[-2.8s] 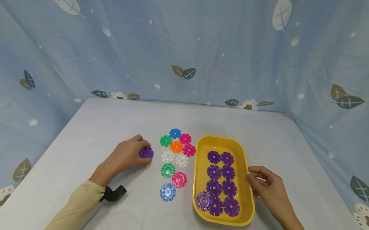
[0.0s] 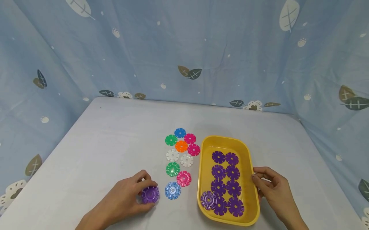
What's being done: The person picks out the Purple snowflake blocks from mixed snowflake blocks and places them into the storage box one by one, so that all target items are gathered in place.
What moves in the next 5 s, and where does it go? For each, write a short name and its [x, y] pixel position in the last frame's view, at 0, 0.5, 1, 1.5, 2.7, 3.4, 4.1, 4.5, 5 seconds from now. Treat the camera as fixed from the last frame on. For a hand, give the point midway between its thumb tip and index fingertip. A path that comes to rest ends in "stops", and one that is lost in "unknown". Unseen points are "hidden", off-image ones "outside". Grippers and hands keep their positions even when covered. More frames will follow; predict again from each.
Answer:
purple snowflake block: [150, 195] [155, 202] [161, 205] [167, 206] [188, 203] [202, 194] [208, 186] [210, 182] [215, 183]
left hand: [155, 200] [160, 209] [167, 212] [173, 212] [194, 210] [206, 201] [212, 192] [213, 187] [218, 188]

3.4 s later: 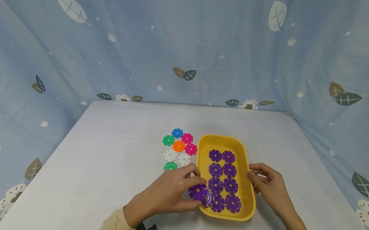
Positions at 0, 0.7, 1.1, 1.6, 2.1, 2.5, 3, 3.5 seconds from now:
purple snowflake block: [198, 191] [205, 183] [207, 179] [212, 181] [213, 181] [211, 183] [208, 186] [208, 186]
left hand: [202, 198] [209, 189] [210, 184] [215, 185] [216, 186] [212, 184] stops

